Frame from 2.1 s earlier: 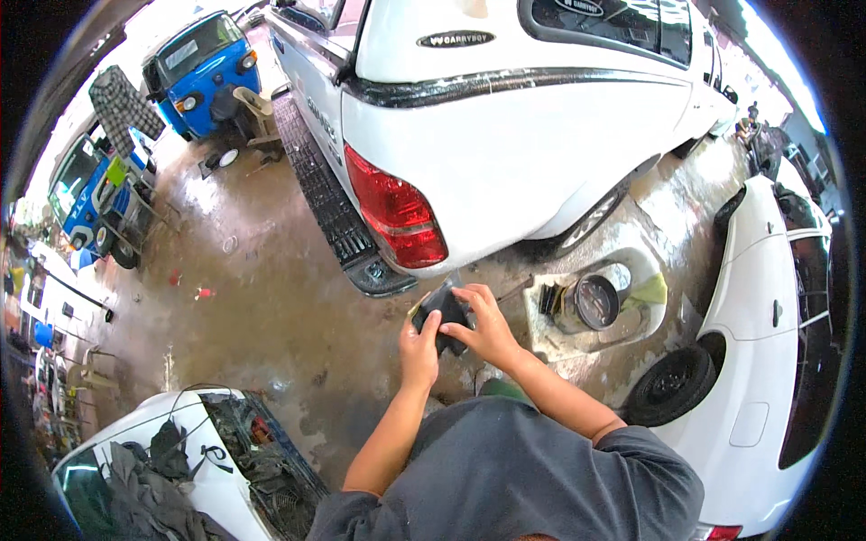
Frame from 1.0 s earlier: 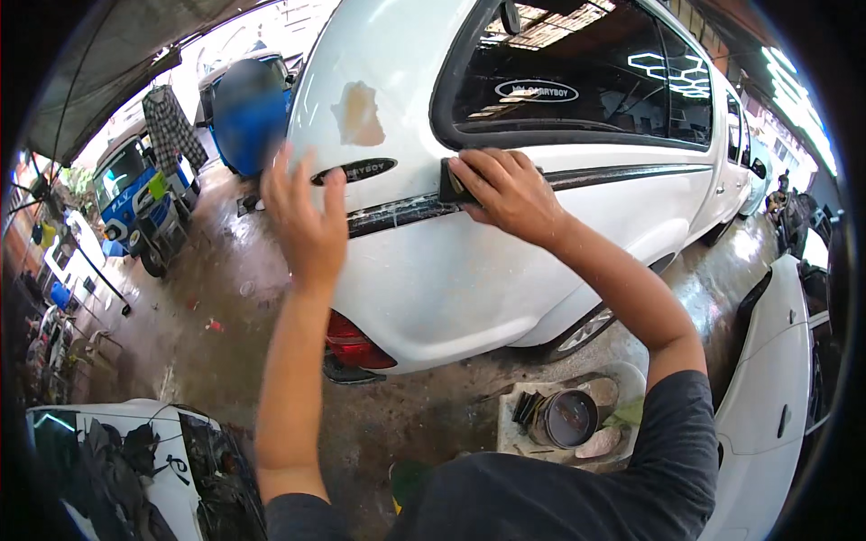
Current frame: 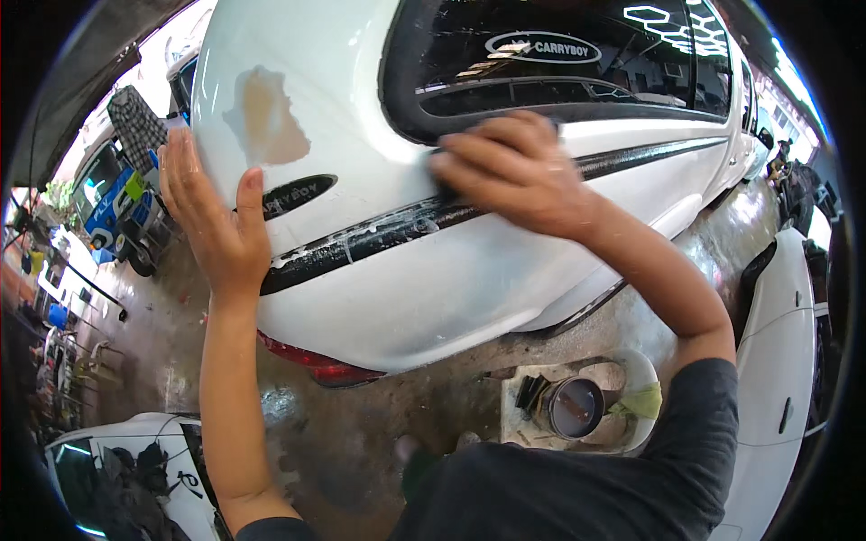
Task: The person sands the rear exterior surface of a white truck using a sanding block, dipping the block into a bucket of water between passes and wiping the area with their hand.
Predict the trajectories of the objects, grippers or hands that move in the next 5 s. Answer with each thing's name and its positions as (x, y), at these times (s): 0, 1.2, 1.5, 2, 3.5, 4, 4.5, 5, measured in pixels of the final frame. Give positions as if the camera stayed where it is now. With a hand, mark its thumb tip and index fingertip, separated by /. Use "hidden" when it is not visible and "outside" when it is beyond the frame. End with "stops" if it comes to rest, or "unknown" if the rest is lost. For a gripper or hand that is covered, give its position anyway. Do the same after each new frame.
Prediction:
sanding block wrapped in dark sandpaper: (490, 162) (476, 167) (442, 172) (463, 165) (348, 112) (322, 63) (403, 139) (344, 122)
right hand: (468, 186)/(430, 169) (440, 199)/(396, 175) (436, 200)/(392, 170) (438, 190)/(396, 165) (382, 133)/(326, 139) (351, 89)/(286, 52) (378, 177)/(367, 113) (346, 165)/(320, 103)

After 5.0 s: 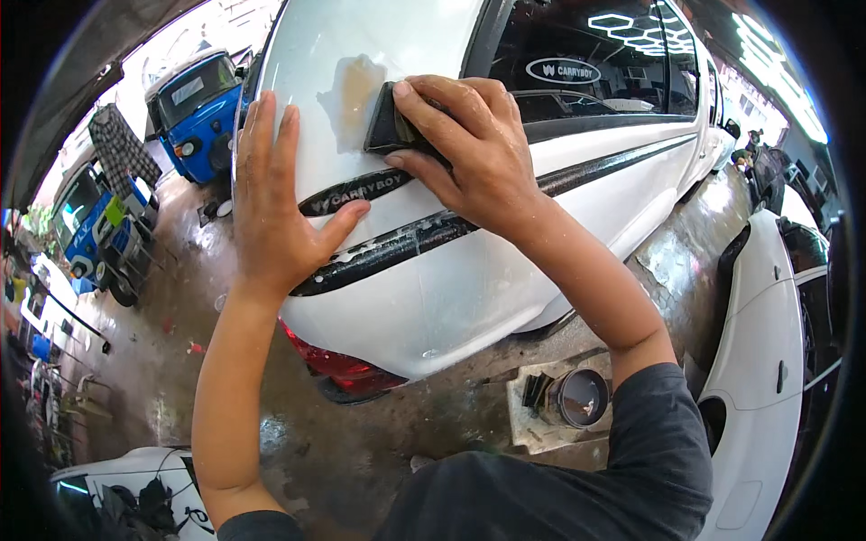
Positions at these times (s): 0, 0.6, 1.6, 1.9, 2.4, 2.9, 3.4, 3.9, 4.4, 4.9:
sanding block wrapped in dark sandpaper: (419, 122) (471, 136) (442, 108) (409, 74) (442, 114) (456, 134) (443, 65) (395, 350) (373, 384) (286, 169)
right hand: (410, 163)/(406, 101) (444, 162)/(432, 112) (422, 152)/(407, 115) (395, 116)/(378, 73) (420, 152)/(406, 112) (429, 158)/(410, 120) (413, 95)/(395, 52) (378, 375)/(377, 336) (420, 437)/(405, 390) (518, 436)/(516, 406)

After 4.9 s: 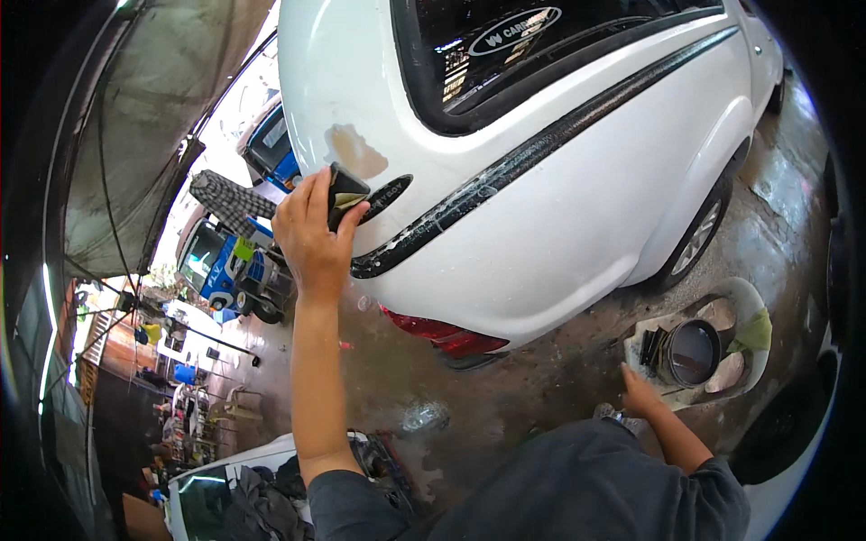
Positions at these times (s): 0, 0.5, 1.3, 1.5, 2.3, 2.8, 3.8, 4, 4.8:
sanding block wrapped in dark sandpaper: (334, 200) (338, 188) (346, 174) (359, 171) (363, 163) (333, 183) (377, 146) (344, 179) (372, 160)
left hand: (362, 206)/(321, 171) (363, 190)/(346, 150) (373, 180)/(359, 141) (374, 184)/(363, 144) (375, 177)/(372, 133) (349, 191)/(350, 149) (392, 162)/(392, 115) (364, 185)/(359, 143) (394, 167)/(394, 123)
right hand: (625, 396)/(623, 363) (602, 425)/(611, 399) (586, 420)/(598, 399) (579, 412)/(590, 390) (578, 404)/(587, 381) (580, 403)/(590, 380) (571, 391)/(579, 366) (573, 394)/(582, 368) (566, 393)/(575, 365)

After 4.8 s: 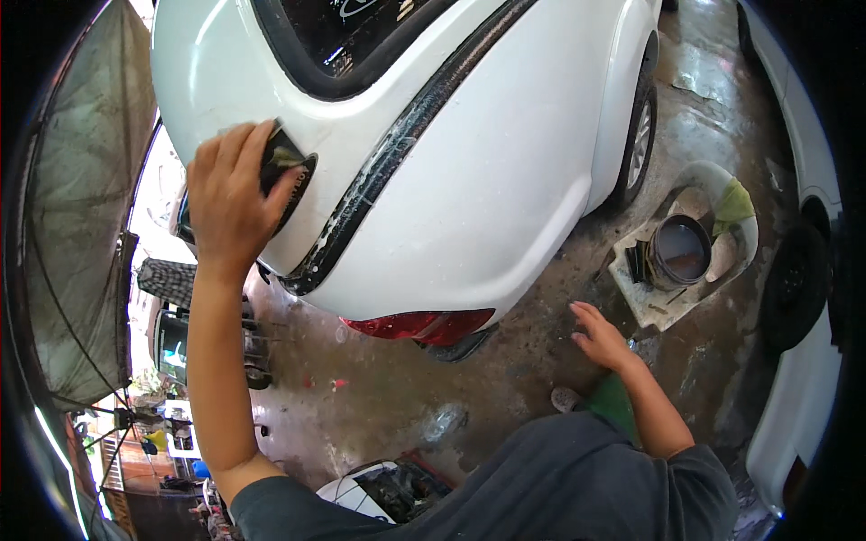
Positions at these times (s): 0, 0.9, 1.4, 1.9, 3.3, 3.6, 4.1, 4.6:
sanding block wrapped in dark sandpaper: (265, 164) (236, 215) (221, 199) (199, 164) (230, 222) (236, 223) (241, 189) (251, 161)
left hand: (292, 163)/(274, 115) (269, 207)/(239, 165) (246, 193)/(210, 162) (233, 163)/(193, 137) (261, 208)/(226, 176) (264, 213)/(227, 179) (273, 182)/(236, 145) (281, 171)/(246, 134)
right hand: (573, 339)/(569, 308) (571, 340)/(565, 310) (562, 346)/(555, 316) (551, 345)/(543, 314) (564, 348)/(557, 318) (563, 348)/(555, 318) (561, 353)/(552, 324) (557, 345)/(545, 315)

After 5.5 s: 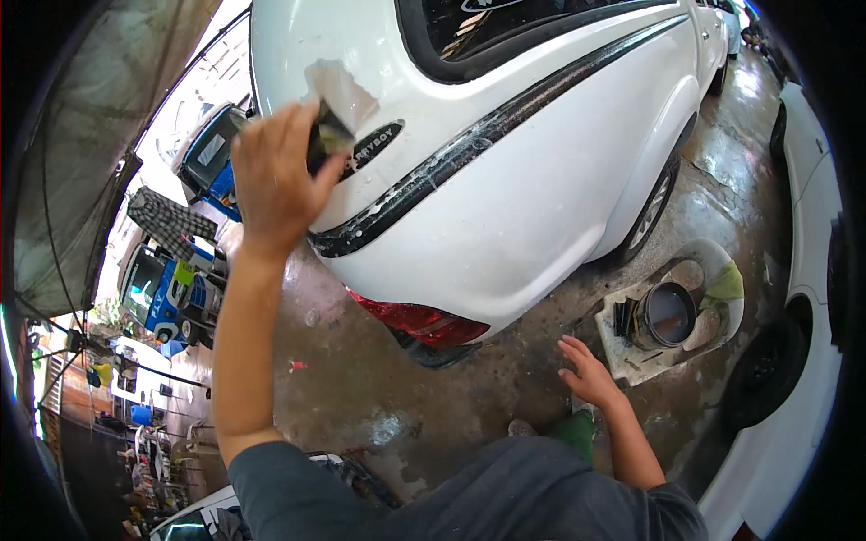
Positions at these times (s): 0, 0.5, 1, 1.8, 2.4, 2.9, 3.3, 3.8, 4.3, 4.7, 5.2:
sanding block wrapped in dark sandpaper: (311, 141) (305, 137) (328, 118) (313, 342) (463, 375) (493, 373) (487, 385) (483, 394) (503, 387) (494, 363) (520, 346)
left hand: (335, 131)/(311, 88) (334, 146)/(319, 95) (352, 137)/(339, 85) (325, 328)/(286, 318) (482, 372)/(451, 364) (511, 371)/(481, 363) (505, 382)/(476, 375) (495, 389)/(466, 383) (513, 378)/(486, 369) (473, 360)/(451, 348) (478, 349)/(483, 333)
right hand: (560, 376)/(559, 345) (555, 374)/(552, 344) (534, 370)/(528, 337) (305, 150)/(261, 104) (360, 195)/(297, 155) (419, 178)/(363, 137) (437, 180)/(385, 135) (461, 186)/(418, 140) (431, 189)/(396, 130) (461, 235)/(429, 181) (570, 350)/(537, 314)

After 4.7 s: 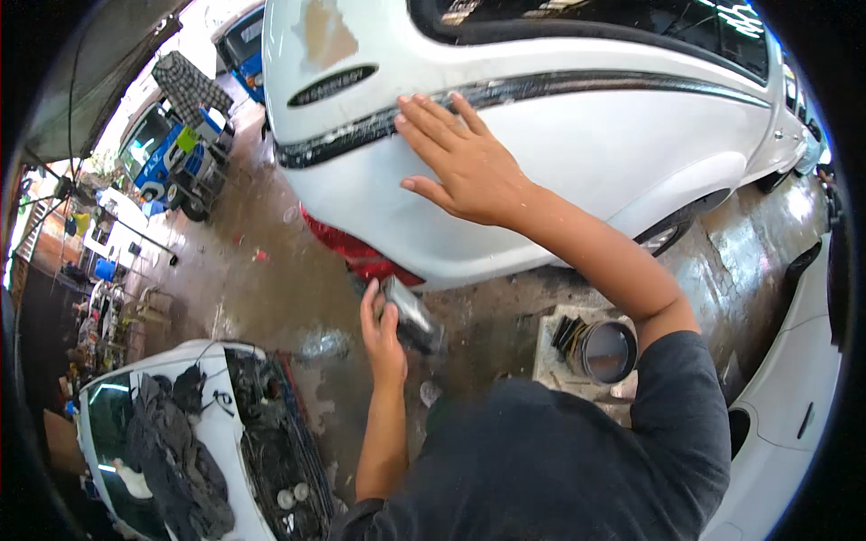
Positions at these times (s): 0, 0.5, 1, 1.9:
sanding block wrapped in dark sandpaper: (409, 315) (439, 311) (460, 320) (608, 346)
left hand: (390, 304)/(378, 285) (399, 295)/(412, 283) (419, 309)/(430, 292) (397, 417)/(392, 415)
right hand: (410, 185)/(400, 125) (486, 337)/(467, 289) (503, 318)/(474, 315) (600, 358)/(608, 344)

